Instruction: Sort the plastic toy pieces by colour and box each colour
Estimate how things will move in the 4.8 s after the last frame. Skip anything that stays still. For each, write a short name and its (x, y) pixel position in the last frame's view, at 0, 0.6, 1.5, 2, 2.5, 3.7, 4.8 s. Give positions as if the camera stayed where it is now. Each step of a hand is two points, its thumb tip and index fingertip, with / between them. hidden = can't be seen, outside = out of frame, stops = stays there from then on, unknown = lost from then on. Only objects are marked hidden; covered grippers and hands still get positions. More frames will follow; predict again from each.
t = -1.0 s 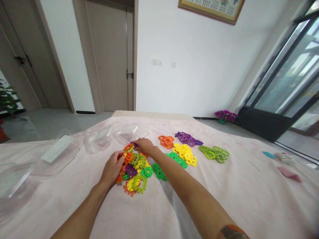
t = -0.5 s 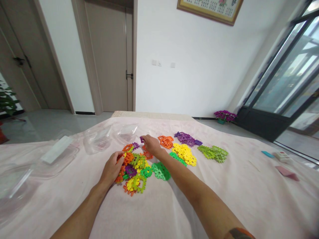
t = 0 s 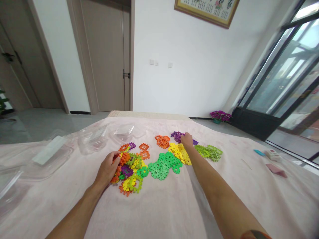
right hand: (182, 137)/(181, 135) (143, 148)/(148, 146) (147, 153)/(147, 148) (149, 151)/(150, 149) (147, 149)/(146, 151) (156, 142)/(153, 141) (177, 139)/(176, 139)

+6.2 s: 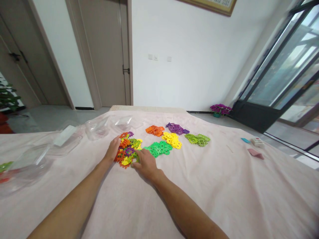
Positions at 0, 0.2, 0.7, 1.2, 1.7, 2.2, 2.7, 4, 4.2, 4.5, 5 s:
small yellow toy gear: hidden hidden hidden hidden hidden hidden hidden (138, 141) (137, 143) (137, 144) (149, 137)
left hand: (119, 140)/(120, 136) (112, 144)/(112, 140) (113, 150)/(114, 147) (113, 150)/(113, 146) (138, 157)/(141, 148) (133, 155)/(135, 153) (112, 146)/(113, 143) (116, 146)/(116, 143) stops
right hand: (131, 165)/(134, 153) (136, 161)/(138, 157) (178, 137)/(179, 142) (183, 143)/(186, 141) (164, 147)/(161, 143) (164, 148)/(161, 145) (160, 148)/(157, 146) (136, 148)/(139, 144) (136, 148)/(139, 144) (136, 147)/(139, 143) (151, 138)/(151, 132)

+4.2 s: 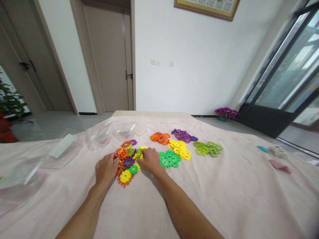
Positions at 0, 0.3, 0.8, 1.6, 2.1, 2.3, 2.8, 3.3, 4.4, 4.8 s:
small yellow toy gear: (141, 153) (140, 154) (154, 146) hidden hidden hidden hidden hidden hidden hidden
lime toy gear: hidden hidden (139, 155) (139, 155) (142, 152) (149, 146) (183, 139) hidden hidden hidden
orange toothed ring: hidden hidden hidden hidden hidden (140, 154) (140, 154) (140, 154) (147, 149) (155, 141)
right hand: (139, 160)/(143, 155) (139, 159)/(142, 153) (156, 147)/(156, 141) (144, 153)/(145, 150) (144, 156)/(145, 149) (152, 151)/(152, 143) (182, 143)/(188, 139) (178, 143)/(177, 138) (151, 153)/(150, 153) (155, 146)/(155, 140)

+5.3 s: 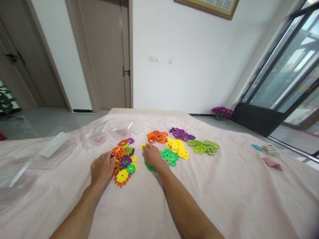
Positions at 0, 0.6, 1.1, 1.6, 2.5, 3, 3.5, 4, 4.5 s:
small yellow toy gear: (144, 146) (143, 152) (169, 141) hidden hidden hidden hidden hidden hidden
purple toothed ring: hidden hidden hidden hidden (136, 150) (142, 142) (164, 136) hidden hidden
left hand: (113, 156)/(113, 152) (113, 156)/(113, 152) (113, 156)/(113, 152) (113, 156)/(113, 152) (119, 157)/(122, 153) (120, 157)/(123, 154) (120, 157)/(122, 154) (120, 157)/(122, 154) (129, 142)/(130, 140)
right hand: (143, 153)/(143, 149) (143, 154)/(142, 148) (171, 143)/(169, 137) (146, 150)/(143, 147) (137, 152)/(135, 149) (148, 145)/(146, 140) (168, 139)/(169, 135) (163, 140)/(162, 135) (144, 155)/(141, 151)

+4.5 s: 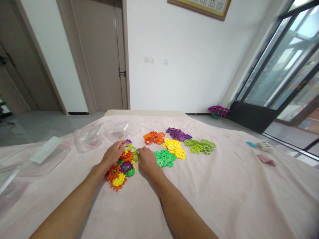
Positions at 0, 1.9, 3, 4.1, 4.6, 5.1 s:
lime square frame piece: hidden (133, 155) (140, 148) hidden hidden hidden
solid orange toy piece: hidden (128, 161) (128, 161) (128, 161) (132, 155) (147, 141)
left hand: (125, 144)/(127, 142) (116, 160)/(117, 157) (117, 159)/(118, 156) (115, 157)/(118, 154) (113, 157)/(115, 154) (115, 158)/(118, 156)
right hand: (141, 157)/(138, 153) (172, 137)/(174, 135) (144, 151)/(143, 146) (131, 158)/(135, 157) (137, 154)/(138, 154) (151, 145)/(151, 141)

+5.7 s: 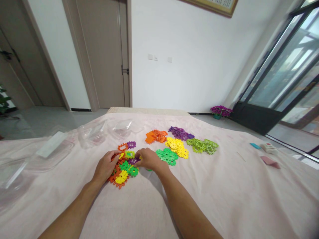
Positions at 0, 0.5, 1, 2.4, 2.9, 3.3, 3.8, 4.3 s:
purple square window piece: (133, 161) (136, 153) (161, 137) hidden hidden hidden hidden hidden
purple square window piece: (131, 144) (131, 144) (131, 144) (131, 144) (134, 143) (146, 147) hidden hidden
lime open frame piece: (130, 155) (129, 151) (130, 150) (136, 157) stops
left hand: (119, 155)/(121, 153) (119, 155)/(121, 153) (119, 156)/(121, 153) (131, 145)/(131, 143) (134, 144)/(134, 141) (141, 147)/(141, 141) (140, 159)/(143, 155) (115, 151)/(116, 148)
right hand: (134, 167)/(135, 158) (141, 151)/(142, 157) (164, 139)/(165, 139) (142, 157)/(139, 157) (144, 148)/(143, 141) (149, 145)/(147, 148) (159, 142)/(159, 139) (139, 159)/(141, 153)

